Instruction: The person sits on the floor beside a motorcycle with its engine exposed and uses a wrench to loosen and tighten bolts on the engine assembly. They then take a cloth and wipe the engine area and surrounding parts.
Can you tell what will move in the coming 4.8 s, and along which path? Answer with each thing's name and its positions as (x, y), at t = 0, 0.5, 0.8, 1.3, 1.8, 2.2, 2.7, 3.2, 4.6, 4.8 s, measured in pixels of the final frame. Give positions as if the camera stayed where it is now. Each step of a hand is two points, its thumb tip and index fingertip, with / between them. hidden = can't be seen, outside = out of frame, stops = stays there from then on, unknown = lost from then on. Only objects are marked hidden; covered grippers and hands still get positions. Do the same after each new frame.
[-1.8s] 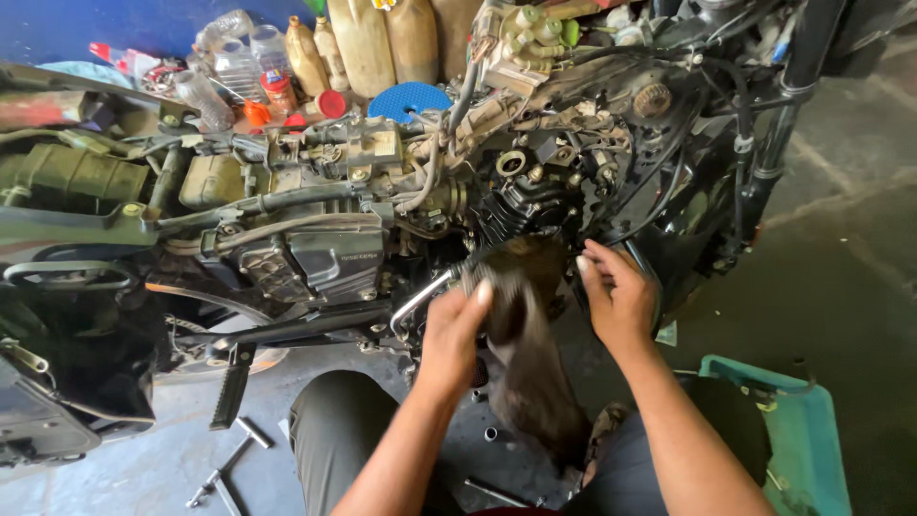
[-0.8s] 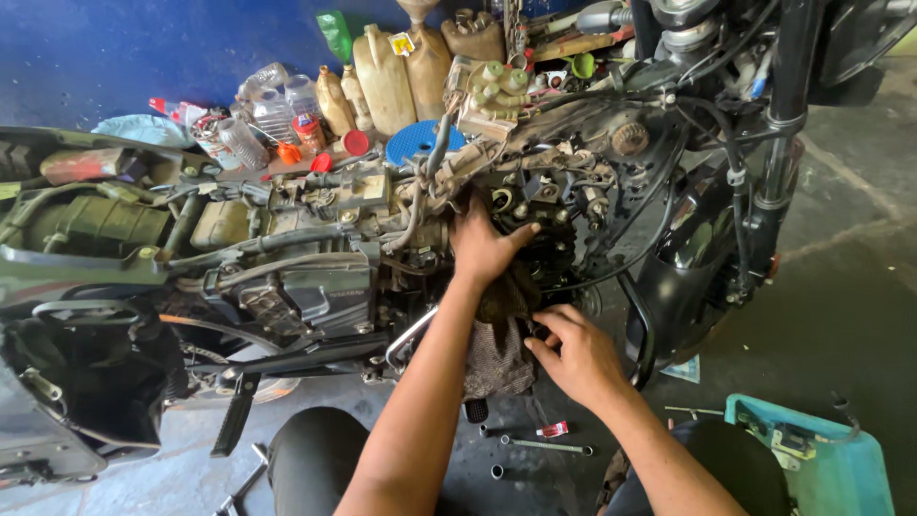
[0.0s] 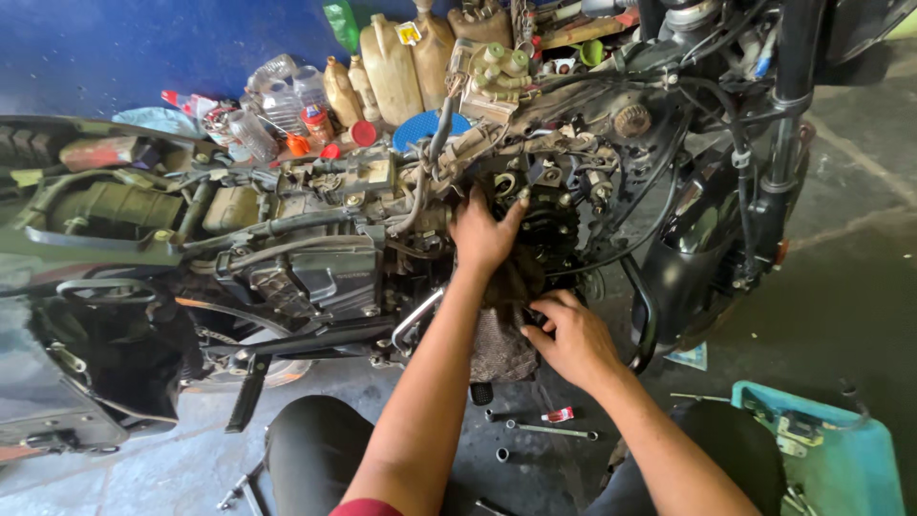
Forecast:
dirty gray-brown cloth: (506, 315) (504, 317) (507, 328) (537, 391) (541, 318) (531, 306) (537, 308) (527, 298) (593, 303) (562, 320)
left hand: (524, 199)/(475, 175) (487, 218)/(484, 197) (507, 244)/(505, 229) (518, 328)/(532, 319) (531, 338)/(532, 345) (535, 339)/(538, 348) (537, 342)/(541, 350) (552, 344)/(554, 353) (546, 361)/(549, 370) (547, 370)/(546, 379)
right hand: (526, 331)/(534, 307) (526, 329)/(535, 307) (540, 322)/(548, 302) (536, 334)/(537, 310) (521, 242)/(513, 220) (539, 255)/(529, 236) (540, 255)/(541, 241) (533, 251)/(524, 233) (624, 238)/(630, 222) (567, 257)/(595, 217)

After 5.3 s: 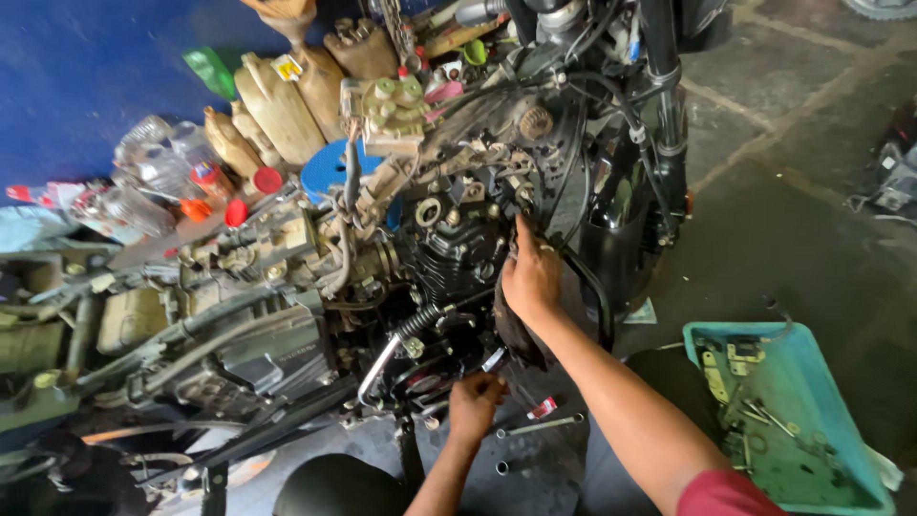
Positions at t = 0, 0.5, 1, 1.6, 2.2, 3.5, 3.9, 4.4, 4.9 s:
dirty gray-brown cloth: (512, 315) (513, 307) (517, 295) (505, 288) (484, 308) (514, 331) (470, 289) (458, 277) (528, 322)
left hand: (502, 377)/(504, 384) (503, 381)/(505, 385) (519, 381)/(520, 387) (513, 380)/(514, 385) (498, 369)/(497, 373) (499, 369)/(499, 371) (509, 368)/(509, 375) (501, 369)/(501, 373) (499, 366)/(508, 364)
right hand: (517, 262)/(524, 216) (475, 218)/(488, 187) (469, 201)/(492, 176) (509, 222)/(510, 207) (430, 232)/(424, 208) (509, 270)/(520, 260) (412, 244)/(434, 213) (412, 218)/(428, 216) (556, 288)/(543, 279)

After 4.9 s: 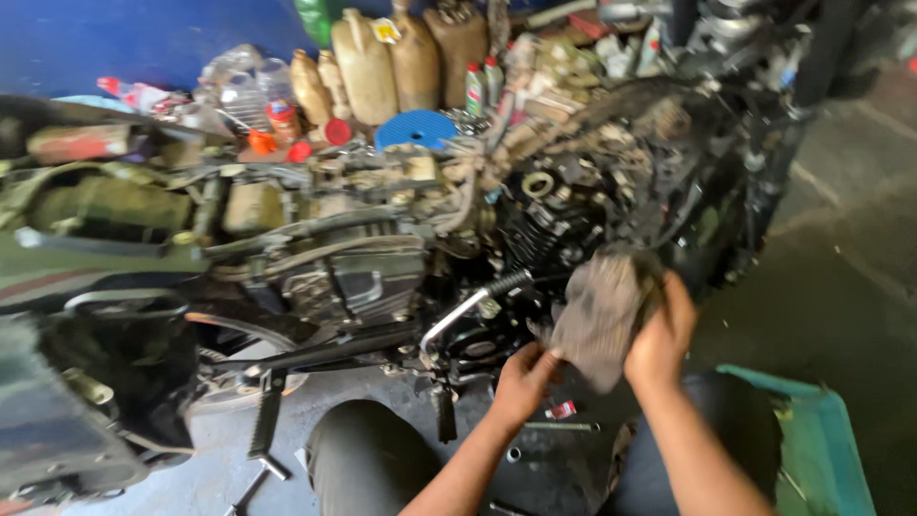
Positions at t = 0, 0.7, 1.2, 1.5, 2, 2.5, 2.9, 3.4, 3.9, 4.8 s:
dirty gray-brown cloth: (602, 315) (585, 383) (576, 378) (605, 374) (612, 384) (512, 367) (513, 382) (548, 396) (612, 405) (501, 381)
left hand: (556, 352)/(561, 353) (582, 382)/(595, 370) (581, 410)/(578, 382) (587, 397)/(568, 353) (615, 419)/(582, 350) (511, 360)/(519, 350) (524, 367)/(531, 370) (551, 405)/(551, 386) (597, 460)/(596, 413) (486, 401)/(485, 391)
right hand: (639, 290)/(628, 279) (583, 345)/(577, 350) (580, 352)/(577, 343) (614, 337)/(607, 341) (644, 360)/(608, 350) (549, 419)/(545, 388) (545, 433)/(553, 405) (568, 406)/(568, 370) (608, 386)/(598, 376) (533, 386)/(533, 361)

